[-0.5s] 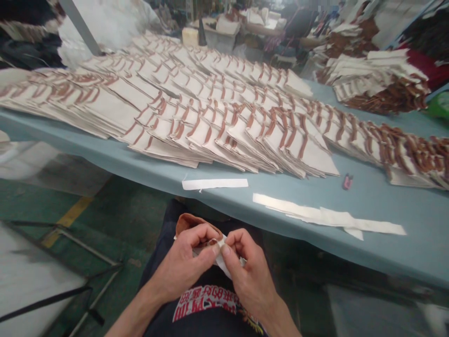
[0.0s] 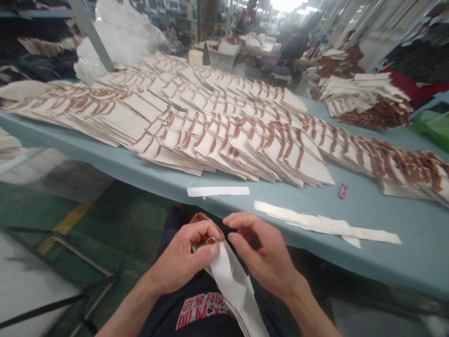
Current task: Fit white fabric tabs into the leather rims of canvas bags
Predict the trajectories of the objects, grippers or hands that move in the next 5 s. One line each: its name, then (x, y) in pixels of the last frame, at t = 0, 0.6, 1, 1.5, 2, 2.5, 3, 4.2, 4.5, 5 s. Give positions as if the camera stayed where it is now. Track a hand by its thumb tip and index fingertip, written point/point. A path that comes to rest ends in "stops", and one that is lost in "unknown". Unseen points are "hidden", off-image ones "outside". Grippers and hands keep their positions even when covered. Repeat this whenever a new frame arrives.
white canvas bag with brown leather rim: (223, 267) (217, 270) (221, 263) (223, 260) (228, 265) (231, 262) (231, 265) (231, 269) (232, 272) (232, 264)
left hand: (221, 247)/(214, 254) (220, 247)/(210, 252) (224, 237)/(213, 244) (227, 232)/(215, 238) (223, 247)/(224, 253) (225, 248)/(230, 253) (223, 249)/(230, 254) (224, 255)/(242, 249) (223, 258)/(242, 254) (225, 246)/(226, 261)
right hand: (231, 235)/(226, 232) (221, 243)/(214, 247) (230, 227)/(226, 238) (232, 230)/(230, 237) (237, 241)/(232, 246) (244, 249)/(245, 254) (245, 254)/(245, 257) (232, 253)/(239, 259) (233, 257)/(241, 262) (244, 261)/(247, 268)

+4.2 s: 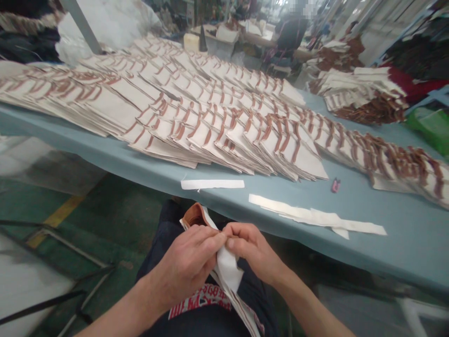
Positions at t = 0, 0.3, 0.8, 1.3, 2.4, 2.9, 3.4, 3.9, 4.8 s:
white canvas bag with brown leather rim: (222, 260) (224, 263) (223, 255) (227, 254) (224, 266) (227, 272) (228, 271) (219, 261) (213, 263)
left hand: (216, 247)/(234, 241) (215, 250)/(233, 246) (217, 238)/(218, 252) (229, 239)/(213, 254) (227, 246)/(208, 260) (232, 258)/(210, 270) (233, 254)/(213, 263) (226, 246)/(203, 254) (227, 267)/(211, 274)
right hand: (224, 245)/(231, 251) (225, 249)/(233, 254) (236, 252)/(238, 259) (236, 246)/(237, 255) (221, 260)/(238, 264) (229, 246)/(241, 269) (225, 244)/(240, 263) (226, 242)/(230, 260) (236, 236)/(236, 265)

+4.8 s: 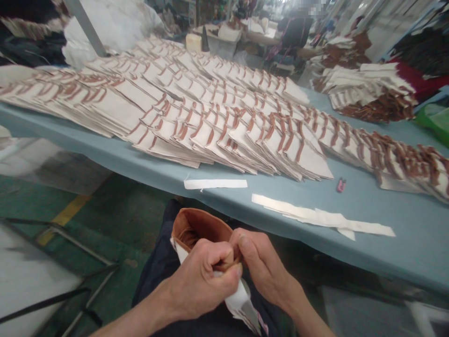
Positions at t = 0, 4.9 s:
white canvas bag with brown leather rim: (216, 262) (263, 269)
left hand: (230, 266)/(214, 273) (234, 231)/(229, 240)

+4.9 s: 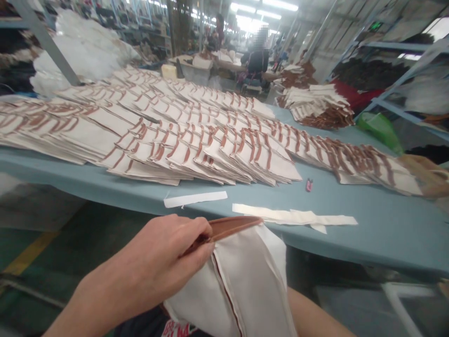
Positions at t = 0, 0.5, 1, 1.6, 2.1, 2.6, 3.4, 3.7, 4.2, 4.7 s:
white canvas bag with brown leather rim: (235, 276) (240, 277) (211, 259) (214, 263) (210, 265) (205, 270) (201, 275) (197, 276) (198, 275) (200, 273)
left hand: (207, 244)/(204, 254) (216, 254)/(212, 271) (205, 245)/(213, 254) (204, 247)/(211, 258) (201, 252)/(202, 268) (210, 258)/(199, 272) (200, 265)/(197, 274) (196, 266)/(195, 276) (194, 264)/(194, 276) (195, 257)/(198, 270)

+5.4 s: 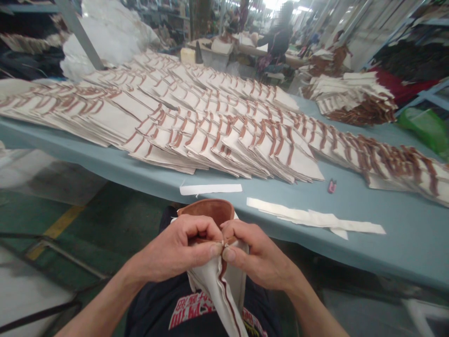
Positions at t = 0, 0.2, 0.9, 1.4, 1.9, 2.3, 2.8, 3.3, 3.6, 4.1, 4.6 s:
white canvas bag with brown leather rim: (218, 264) (218, 262) (214, 263) (212, 263) (200, 241) (195, 239) (192, 238) (209, 247) stops
left hand: (222, 249)/(214, 257) (222, 247)/(213, 256) (222, 243)/(211, 252) (222, 242)/(214, 258) (218, 238)/(225, 251) (216, 235)/(223, 246) (220, 238)/(225, 250) (217, 237)/(225, 248) (221, 234)/(225, 244) (222, 228)/(216, 244) (224, 231)/(214, 246)
right hand: (223, 253)/(234, 257) (220, 248)/(229, 250) (219, 246)/(225, 240) (219, 246)/(225, 246) (230, 234)/(229, 238) (228, 234)/(224, 241) (233, 235)/(228, 243) (231, 233)/(228, 246) (226, 232)/(224, 243) (229, 240)/(221, 238) (227, 245)/(219, 245)

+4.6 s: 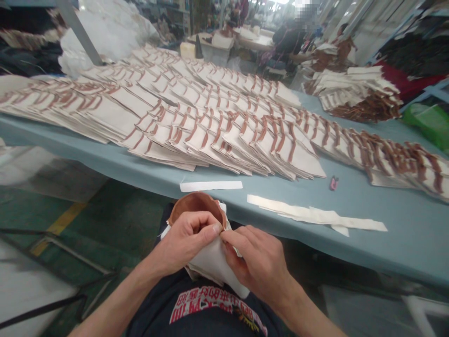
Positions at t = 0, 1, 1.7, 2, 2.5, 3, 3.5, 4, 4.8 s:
white canvas bag with brown leather rim: (209, 245) (212, 254) (217, 258) (216, 258) (212, 252) (216, 252) (218, 261) (223, 267) (225, 263)
left hand: (224, 228)/(214, 243) (218, 235)/(214, 254) (220, 235)/(217, 253) (220, 234)/(215, 250) (216, 229)/(212, 246) (217, 230)/(212, 247) (218, 244)/(215, 257) (217, 251)/(219, 263) (227, 254)/(219, 260)
right hand: (227, 241)/(219, 241) (221, 242)/(219, 233) (225, 240)/(232, 247) (226, 239)/(232, 248) (220, 234)/(226, 242) (222, 236)/(228, 242) (226, 246)/(229, 251) (225, 250)/(231, 256) (230, 250)/(232, 253)

